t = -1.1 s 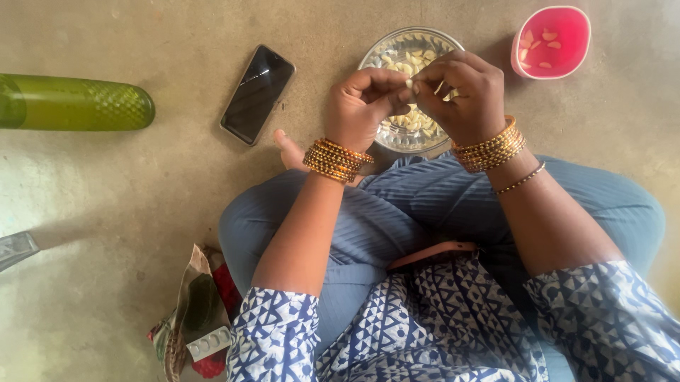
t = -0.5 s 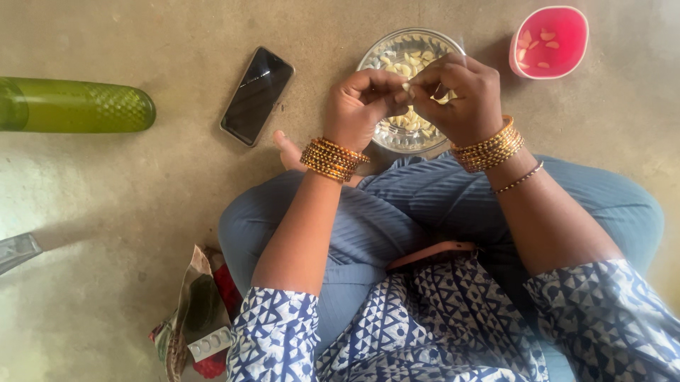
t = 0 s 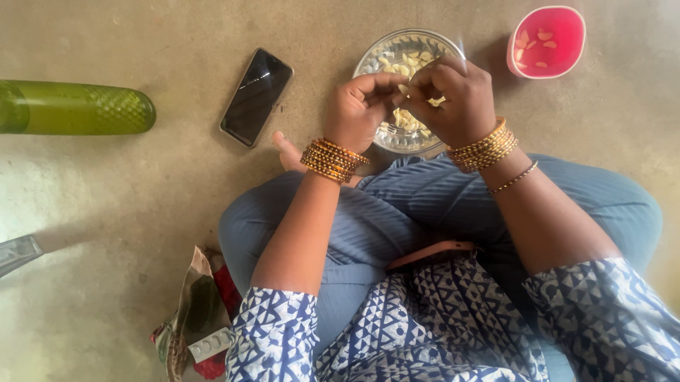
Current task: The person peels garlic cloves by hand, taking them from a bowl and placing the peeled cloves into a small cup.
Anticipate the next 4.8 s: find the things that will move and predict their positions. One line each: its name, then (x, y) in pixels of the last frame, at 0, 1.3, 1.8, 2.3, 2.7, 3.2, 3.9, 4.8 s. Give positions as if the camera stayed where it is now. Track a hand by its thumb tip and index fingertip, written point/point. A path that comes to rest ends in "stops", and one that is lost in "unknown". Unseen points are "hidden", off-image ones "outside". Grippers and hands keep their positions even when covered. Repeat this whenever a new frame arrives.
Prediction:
left hand: (402, 95)/(406, 83) (399, 86)/(405, 69) (404, 87)/(400, 75) (405, 90)/(405, 80) stops
right hand: (402, 95)/(421, 91) (418, 77)/(433, 78) (419, 81)/(419, 79) (412, 87)/(419, 88) (412, 94)/(418, 91) (423, 77)/(426, 79) (415, 93)/(421, 92) (422, 81)/(431, 74)

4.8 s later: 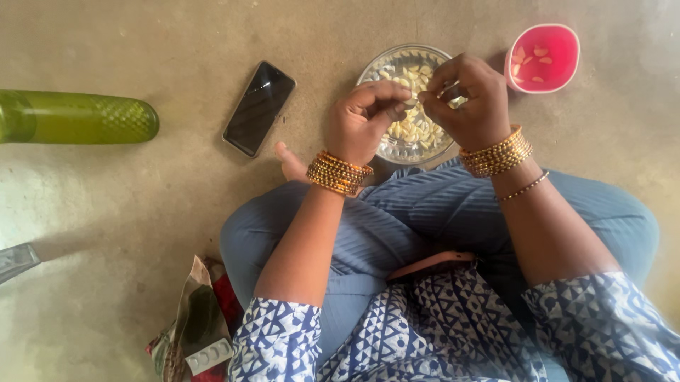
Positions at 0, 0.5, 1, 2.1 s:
left hand: (404, 106)/(407, 95) (398, 107)/(406, 97) (398, 100)/(397, 91) (407, 104)/(397, 127)
right hand: (423, 93)/(432, 86) (418, 102)/(426, 97) (432, 89)/(455, 91) (552, 44)/(550, 61)

